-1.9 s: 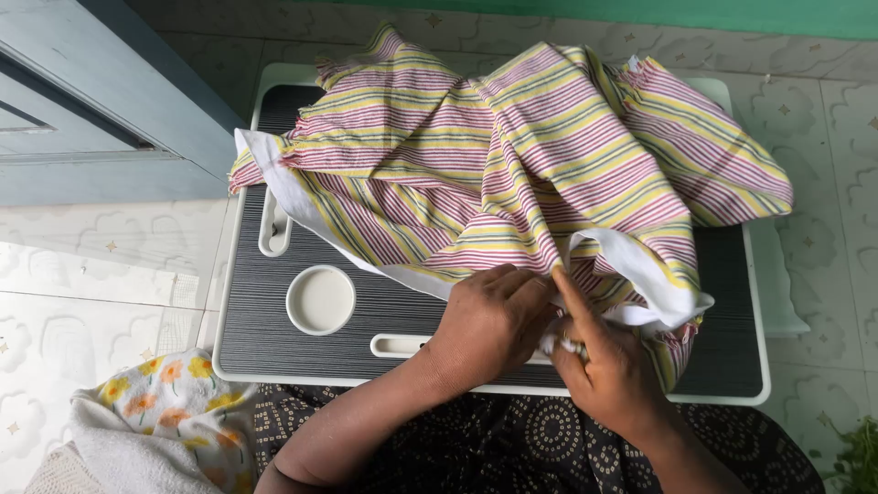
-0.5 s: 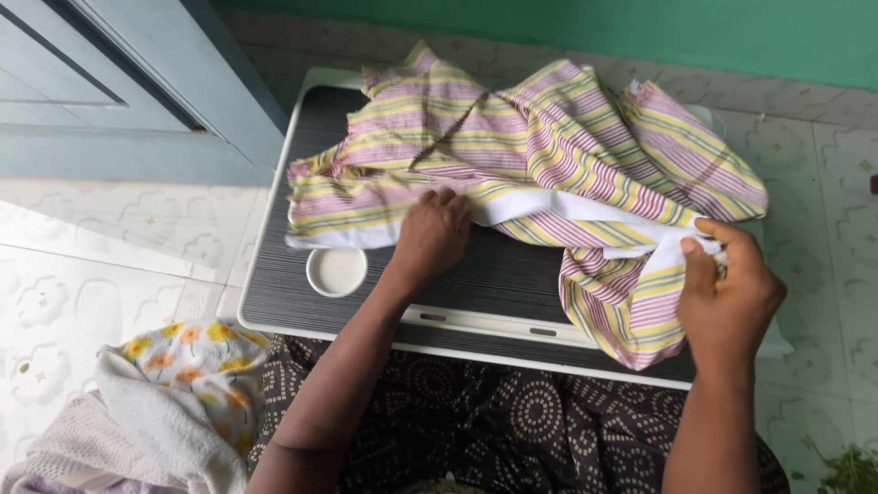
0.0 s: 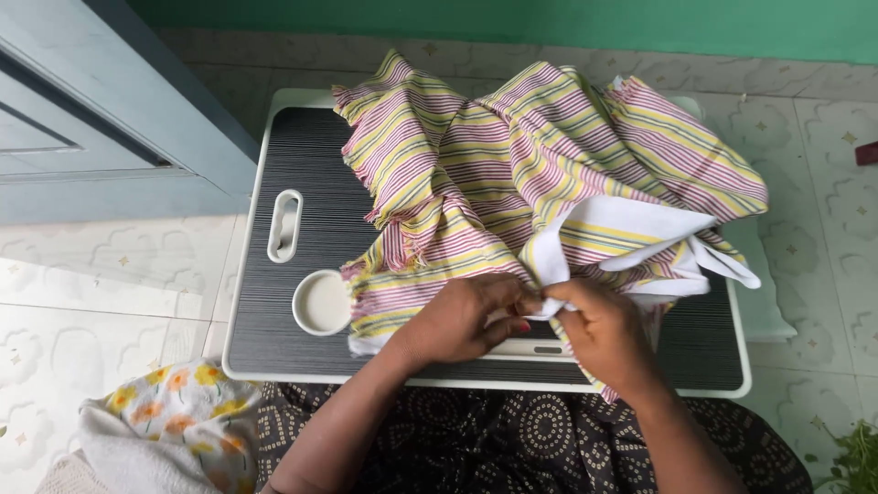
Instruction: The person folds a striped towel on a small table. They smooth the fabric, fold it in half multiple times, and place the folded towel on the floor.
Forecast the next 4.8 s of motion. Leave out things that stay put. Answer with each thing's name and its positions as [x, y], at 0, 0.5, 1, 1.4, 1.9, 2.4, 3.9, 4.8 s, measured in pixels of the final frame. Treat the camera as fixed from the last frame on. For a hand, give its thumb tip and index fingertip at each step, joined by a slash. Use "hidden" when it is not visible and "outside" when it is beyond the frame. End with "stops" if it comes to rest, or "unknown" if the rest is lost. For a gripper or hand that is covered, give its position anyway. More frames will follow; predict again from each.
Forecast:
pink and yellow striped towel: [535, 199] [560, 170] [570, 173] [566, 170] [564, 186] [563, 182] [569, 194] [571, 191]
left hand: [523, 329]/[530, 305] [497, 295]/[496, 288] [514, 323]/[518, 301] [500, 296]/[502, 278] [426, 252]/[415, 232] [529, 340]/[525, 333] [518, 348]/[517, 317] [532, 385]/[531, 371]
right hand: [561, 307]/[550, 291] [672, 230]/[673, 220] [700, 220]/[703, 210] [704, 229]/[729, 211] [652, 323]/[671, 302] [569, 342]/[579, 332] [571, 312]/[601, 258] [552, 382]/[567, 372]

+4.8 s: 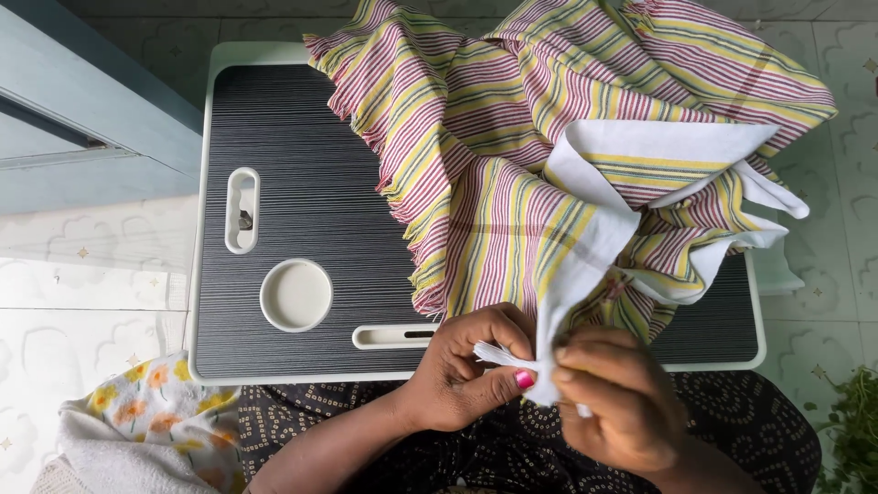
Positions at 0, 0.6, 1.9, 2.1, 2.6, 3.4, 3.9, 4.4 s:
pink and yellow striped towel: [562, 158] [559, 159] [561, 155] [556, 150] [525, 174] [518, 181] [495, 196] [495, 187]
left hand: [528, 382]/[527, 365] [517, 378]/[519, 358] [475, 342]/[467, 330] [381, 297]/[378, 291] [270, 249]/[279, 248] [265, 267]/[266, 261] [245, 263]/[247, 259] [266, 241]/[270, 238]
right hand: [550, 376]/[567, 368] [536, 372]/[540, 364] [520, 358]/[521, 318] [521, 374]/[536, 312] [583, 357]/[592, 312] [519, 247]/[517, 230] [487, 376]/[490, 342] [561, 287]/[567, 288]

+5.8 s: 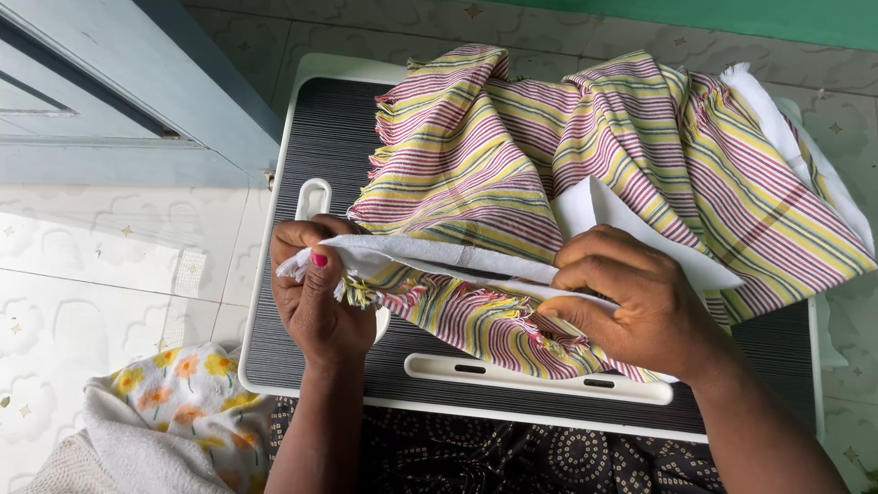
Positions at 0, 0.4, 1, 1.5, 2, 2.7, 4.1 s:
pink and yellow striped towel: [576, 199] [586, 206] [588, 202] [588, 198] [600, 199] [599, 191] [569, 193]
left hand: [323, 254]/[323, 245] [328, 243]/[323, 239] [323, 240]/[319, 234] [333, 220]/[328, 222] [424, 293]/[431, 266] [401, 271]/[402, 254] [327, 235]/[326, 230]
right hand: [544, 315]/[560, 290] [573, 295]/[587, 288] [566, 282]/[598, 281] [568, 263]/[579, 252] [526, 295]/[536, 285] [608, 212]/[609, 192] [569, 266]/[586, 260]

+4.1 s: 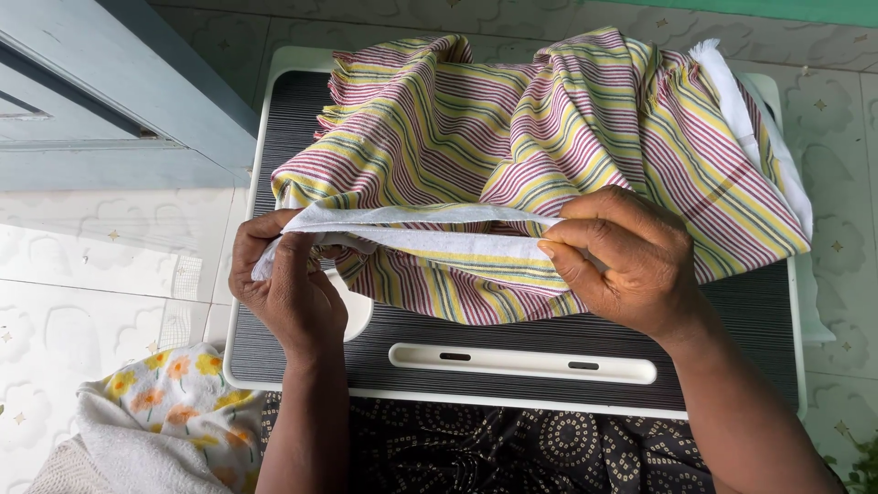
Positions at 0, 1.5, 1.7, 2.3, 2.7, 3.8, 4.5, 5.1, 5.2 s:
pink and yellow striped towel: [542, 172] [542, 168] [542, 168] [548, 169] [567, 169] [542, 170] [529, 182] stops
left hand: [298, 225]/[297, 220] [288, 226]/[287, 214] [288, 225]/[288, 216] [316, 234]/[257, 214] [491, 321]/[521, 272] [368, 231]/[365, 213] [381, 237]/[374, 223] stops
right hand: [544, 245]/[561, 239] [541, 246]/[543, 202] [543, 256]/[540, 216] [527, 246]/[539, 240] [510, 269]/[527, 263] [546, 230]/[562, 195] [725, 134]/[730, 126] [671, 146]/[678, 127] [608, 169]/[617, 157]

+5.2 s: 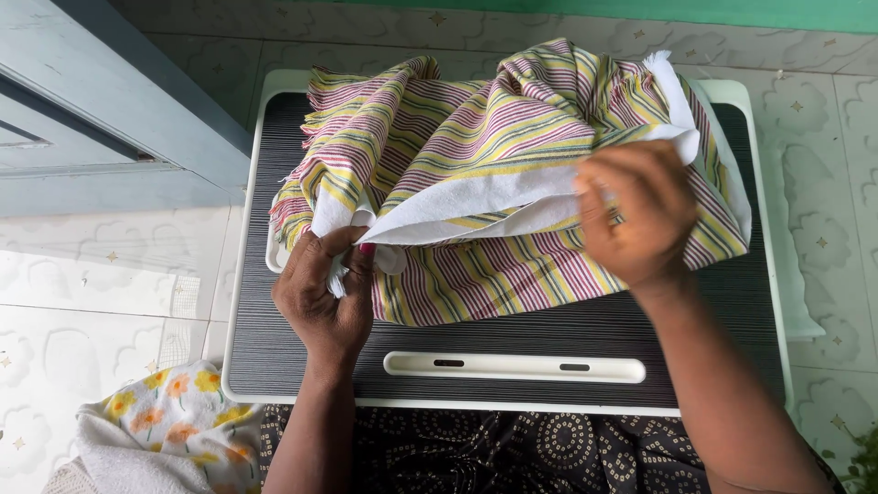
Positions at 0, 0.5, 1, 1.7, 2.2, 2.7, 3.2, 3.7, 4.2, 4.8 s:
pink and yellow striped towel: [508, 185] [506, 179] [504, 178] [504, 176] [505, 179] [503, 180] [504, 178] [505, 178] [509, 178] [527, 181]
left hand: [368, 242]/[358, 230] [378, 256]/[373, 236] [371, 250]/[362, 238] [372, 246]/[362, 234] [351, 237]/[344, 230] [358, 241]/[349, 232] [357, 242]/[348, 233] [357, 241]/[348, 232] [351, 232]/[342, 221] [465, 314]/[474, 263]
right hand: [579, 173]/[585, 161] [520, 219]/[527, 201] [558, 207]/[544, 202] [541, 209]/[544, 209] [499, 257]/[500, 237] [534, 226]/[549, 222] [537, 215]/[552, 213] [535, 210]/[547, 203] [524, 228]/[527, 222] [492, 273]/[491, 270]

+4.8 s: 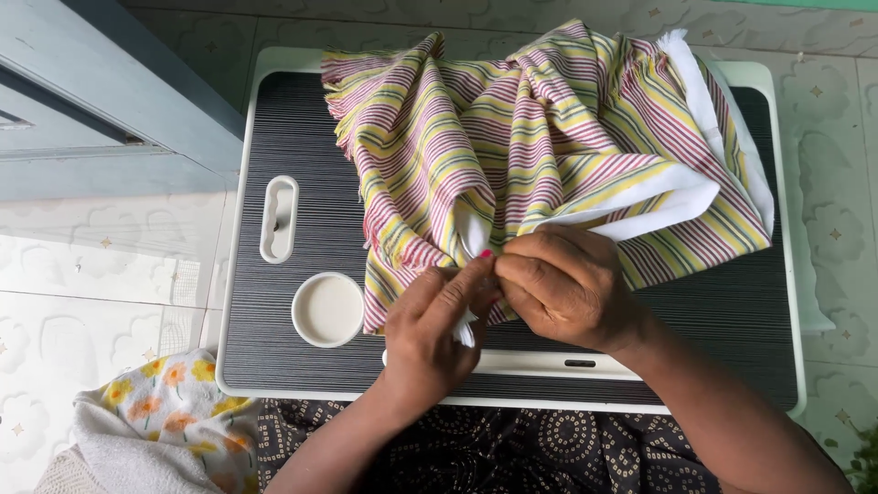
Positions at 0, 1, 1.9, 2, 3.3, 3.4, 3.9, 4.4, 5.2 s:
pink and yellow striped towel: [542, 172] [539, 178] [535, 183] [536, 183] outside [501, 437] outside [499, 187] [474, 99]
left hand: [474, 309]/[485, 257] [468, 279]/[470, 259] [461, 277]/[461, 260] [461, 272]/[460, 258] [300, 474]/[301, 455] [326, 366]/[328, 349] unknown
right hand: [503, 267]/[503, 264] [674, 166]/[679, 144] [640, 154]/[636, 140] [647, 152]/[642, 138] outside outside outside [691, 259]/[690, 233] [580, 140]/[583, 120]

